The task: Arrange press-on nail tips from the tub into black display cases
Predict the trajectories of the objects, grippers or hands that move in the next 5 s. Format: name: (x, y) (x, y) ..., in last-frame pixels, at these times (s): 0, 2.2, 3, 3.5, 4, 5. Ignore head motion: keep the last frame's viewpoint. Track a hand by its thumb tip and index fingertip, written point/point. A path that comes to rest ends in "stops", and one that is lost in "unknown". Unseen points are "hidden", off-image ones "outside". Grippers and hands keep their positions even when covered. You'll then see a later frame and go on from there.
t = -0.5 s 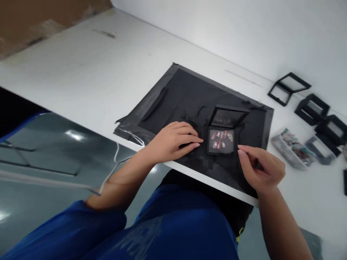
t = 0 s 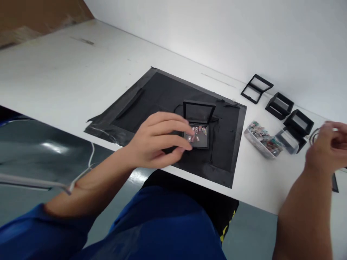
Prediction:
pink glitter nail tip: hidden (229, 256) outside (171, 259) (191, 193) (206, 144)
left hand: (182, 143)/(190, 148) outside/(208, 256) (177, 255)/(180, 242) (163, 252)/(170, 249) (181, 238)/(185, 227) (178, 154)/(184, 147)
right hand: (318, 127)/(316, 123) outside/(252, 233) outside/(165, 236) outside/(154, 250) (164, 251)/(167, 217) (204, 151)/(204, 138)

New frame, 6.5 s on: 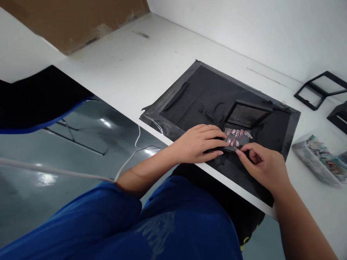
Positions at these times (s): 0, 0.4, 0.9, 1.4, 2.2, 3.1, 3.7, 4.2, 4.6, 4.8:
clear plastic tub of nail tips: (321, 160) (321, 160) (321, 160) (321, 160) (321, 160) (310, 157) (317, 157) (314, 153) stops
left hand: (222, 154)/(228, 146) (222, 154)/(228, 145) (221, 155)/(227, 146) (221, 155)/(229, 142) (221, 154)/(228, 143) (273, 168)/(287, 170) (330, 171)/(288, 162) unknown
right hand: (238, 152)/(241, 152) (242, 151)/(249, 158) (242, 151)/(244, 152) (253, 143)/(252, 136) (257, 148)/(256, 139) outside (329, 156)/(326, 148) (331, 158)/(326, 150) (328, 159)/(324, 150) (326, 159)/(322, 153)

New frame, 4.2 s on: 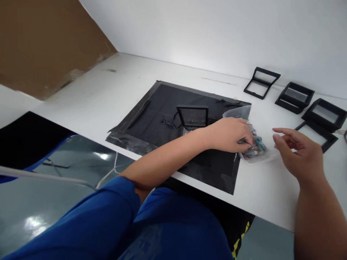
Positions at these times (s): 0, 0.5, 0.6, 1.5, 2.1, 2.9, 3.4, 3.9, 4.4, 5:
black display case with pink nails: (192, 126) (192, 126) (192, 126) (192, 126) (192, 126) (192, 126) (192, 126) (192, 126) (192, 141) (201, 142)
shiny silver-pink nail tip: hidden hidden hidden (193, 211) (178, 187) (204, 143) (203, 145) (201, 144) (201, 145) hidden
right hand: (275, 137)/(274, 131) (272, 139)/(272, 132) (274, 139)/(275, 135) (278, 170)/(297, 151) (186, 196)/(195, 177) (203, 148)/(210, 140) (204, 150)/(209, 142) (205, 149)/(209, 141) (210, 150)/(213, 132) (205, 154)/(205, 140)

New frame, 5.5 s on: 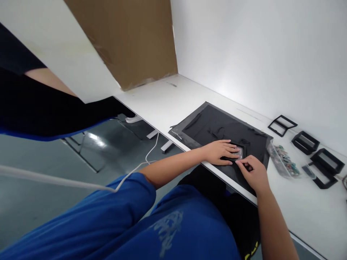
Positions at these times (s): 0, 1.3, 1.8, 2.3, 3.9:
black display case with pink nails: (236, 152) (180, 100) (165, 95) (169, 93) (166, 93)
black display case with clear window: (320, 174) (320, 174) (320, 174) (320, 174) (314, 213)
left hand: (232, 164)/(240, 158) (184, 107)/(182, 103) (175, 100)/(170, 95) (177, 100)/(174, 96) (182, 99)/(170, 88)
right hand: (237, 162)/(239, 164) (243, 160)/(246, 160) (242, 160)/(244, 160) (241, 159)/(243, 158) (310, 225)/(311, 223)

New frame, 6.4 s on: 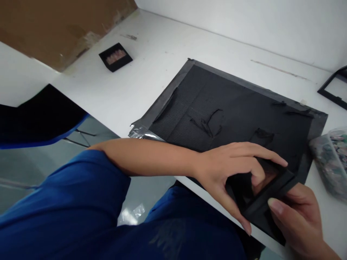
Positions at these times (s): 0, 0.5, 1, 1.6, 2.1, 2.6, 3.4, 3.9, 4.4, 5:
black display case with clear window: (263, 188) (278, 185) (293, 190) (270, 147) (254, 145) (243, 120) (240, 122) stops
clear plastic tub of nail tips: (332, 162) (332, 162) (332, 162) (332, 162) (332, 162) (332, 162) (275, 185) (279, 189) stops
pale jeweled nail tip: hidden hidden hidden hidden hidden hidden hidden (313, 191) outside (342, 219)
left hand: (247, 237)/(252, 190) (255, 218)/(263, 142) (252, 172)/(262, 176) (237, 164)/(267, 162) (247, 172)/(262, 148) (248, 145)/(255, 124) (257, 205)/(248, 179) (259, 194)/(252, 178) (258, 194)/(249, 184) (261, 212)/(266, 199)
right hand: (267, 197)/(256, 190) (279, 201)/(273, 207) (319, 195)/(305, 203) (274, 150)/(278, 142) (276, 147)/(290, 135) unknown

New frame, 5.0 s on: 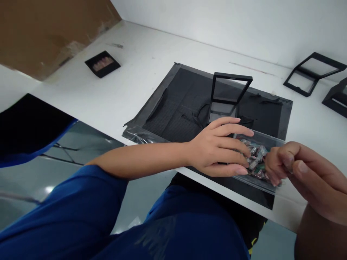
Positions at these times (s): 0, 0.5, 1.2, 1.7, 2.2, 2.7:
pale jeweled nail tip: (291, 158) (252, 178) (229, 108) (220, 109) (215, 109) (215, 109)
left hand: (244, 176)/(248, 166) (249, 199)/(255, 177) (228, 116)/(233, 100) (221, 116)/(220, 105) (248, 173)/(262, 147) (243, 170)/(240, 173)
right hand: (294, 161)/(284, 173) (252, 183)/(253, 188) (259, 158)/(261, 147) (274, 154)/(275, 150) (274, 171)/(273, 164) (245, 173)/(247, 162)

